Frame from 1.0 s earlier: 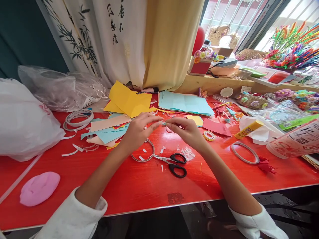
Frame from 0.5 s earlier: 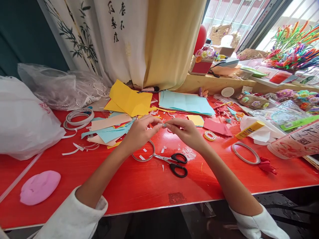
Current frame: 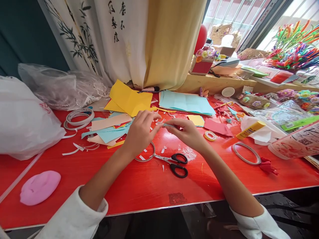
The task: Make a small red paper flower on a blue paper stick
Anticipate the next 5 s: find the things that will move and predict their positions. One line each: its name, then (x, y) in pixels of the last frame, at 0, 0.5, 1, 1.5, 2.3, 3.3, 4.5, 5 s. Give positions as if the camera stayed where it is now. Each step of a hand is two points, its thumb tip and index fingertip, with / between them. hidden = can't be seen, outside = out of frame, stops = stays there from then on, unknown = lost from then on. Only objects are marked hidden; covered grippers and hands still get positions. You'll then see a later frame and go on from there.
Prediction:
red paper flower on a blue paper stick: (166, 125) (166, 124) (165, 126) (165, 125) (165, 120) (164, 126) (170, 122) (177, 114)
left hand: (161, 124)/(161, 119) (161, 126)/(161, 122) (161, 126)/(163, 126) (161, 124)/(162, 124) (146, 126)/(153, 122) (154, 117)/(152, 115) (163, 125)/(158, 116) (165, 126)/(159, 121)
right hand: (167, 126)/(162, 128) (167, 125)/(165, 128) (165, 127)/(161, 129) (166, 126)/(162, 128) (168, 122)/(165, 107) (154, 131)/(149, 125) (174, 114)/(169, 122) (173, 117)/(166, 122)

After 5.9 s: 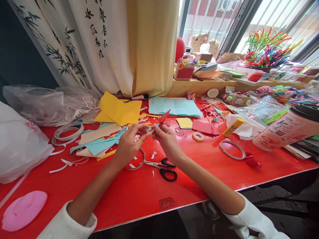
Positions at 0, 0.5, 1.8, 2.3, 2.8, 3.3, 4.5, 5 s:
red paper flower on a blue paper stick: (159, 123) (157, 122) (146, 125) (146, 126) (148, 123) (152, 122) (151, 122) (147, 125)
left hand: (148, 135)/(148, 127) (149, 136)/(150, 131) (147, 135)/(148, 134) (147, 136)/(145, 132) (146, 133)/(139, 130) (145, 135)/(144, 131) (147, 137)/(147, 134) (147, 137)/(149, 135)
right hand: (155, 125)/(154, 131) (154, 125)/(151, 129) (149, 132)/(143, 134) (149, 132)/(141, 130) (149, 130)/(142, 127) (150, 129)/(145, 126) (149, 129)/(144, 126) (149, 132)/(142, 131)

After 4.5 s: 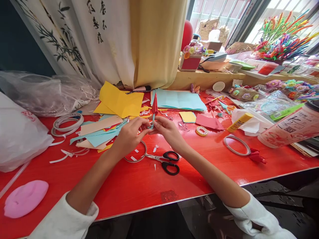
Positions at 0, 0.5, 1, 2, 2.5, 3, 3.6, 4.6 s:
red paper flower on a blue paper stick: (154, 114) (149, 117) (149, 117) (149, 119) (150, 118) (150, 117) (148, 119) (152, 118)
left hand: (150, 129)/(149, 127) (149, 129)/(152, 127) (149, 128)/(152, 125) (143, 122)/(142, 117) (150, 125)/(149, 126) (151, 127)/(152, 124) (149, 126)/(150, 124) (150, 128)/(153, 125)
right hand: (152, 121)/(146, 117) (151, 124)/(144, 123) (151, 129)/(143, 128) (151, 129)/(149, 134) (153, 126)/(153, 132) (153, 126)/(151, 125) (153, 129)/(151, 128) (151, 127)/(148, 129)

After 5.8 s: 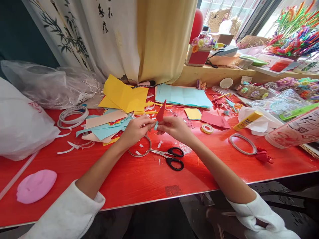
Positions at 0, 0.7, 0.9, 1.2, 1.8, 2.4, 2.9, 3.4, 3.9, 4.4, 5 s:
red paper flower on a blue paper stick: (159, 119) (153, 113) (159, 116) (160, 117) (166, 111) (165, 111) (149, 117) (153, 117) (156, 121) (152, 119) (153, 118)
left hand: (155, 124)/(158, 127) (155, 122)/(156, 122) (158, 126)/(160, 128) (159, 125)/(159, 128) (156, 116)/(156, 114) (161, 127)/(160, 118) (153, 115)/(153, 118) (157, 118)/(153, 122) (159, 126)/(153, 127) (151, 117)/(149, 118) (148, 120)/(150, 125)
right hand: (157, 128)/(157, 129) (156, 124)/(154, 120) (158, 118)/(158, 123) (159, 118)/(160, 124) (165, 109)/(164, 115) (162, 113)/(166, 117) (152, 125)/(155, 114) (159, 116)/(160, 123) (159, 120)/(158, 124) (153, 125)/(154, 110) (158, 123)/(158, 107)

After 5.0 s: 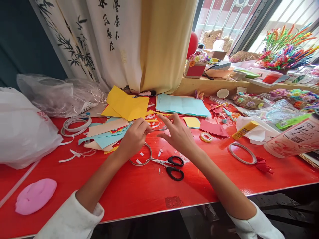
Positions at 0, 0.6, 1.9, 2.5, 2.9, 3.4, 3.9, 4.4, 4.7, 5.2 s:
left hand: (149, 129)/(151, 134) (152, 125)/(150, 133) (159, 133)/(156, 141) (156, 131)/(154, 139) (158, 131)/(156, 138) (158, 131)/(156, 133) (157, 132)/(156, 136) (158, 131)/(157, 135) (156, 130)/(155, 134) (153, 132)/(155, 136)
right hand: (159, 132)/(159, 116) (161, 128)/(162, 112) (158, 128)/(159, 130) (161, 127)/(156, 130) (160, 129)/(159, 129) (169, 118)/(157, 119) (162, 127)/(159, 128) (161, 128)/(160, 128) (166, 121)/(155, 119) (160, 128)/(152, 127)

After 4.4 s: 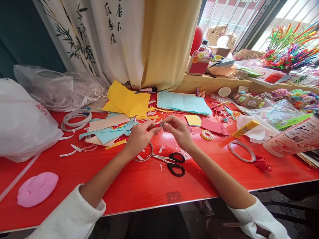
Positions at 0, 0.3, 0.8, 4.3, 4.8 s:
left hand: (161, 127)/(159, 132) (159, 126)/(157, 130) (155, 128)/(157, 133) (146, 127)/(146, 123) (148, 129)/(147, 124)
right hand: (164, 124)/(163, 124) (169, 118)/(158, 116) (163, 125)/(155, 123) (275, 118)/(250, 112) (204, 125)/(203, 118)

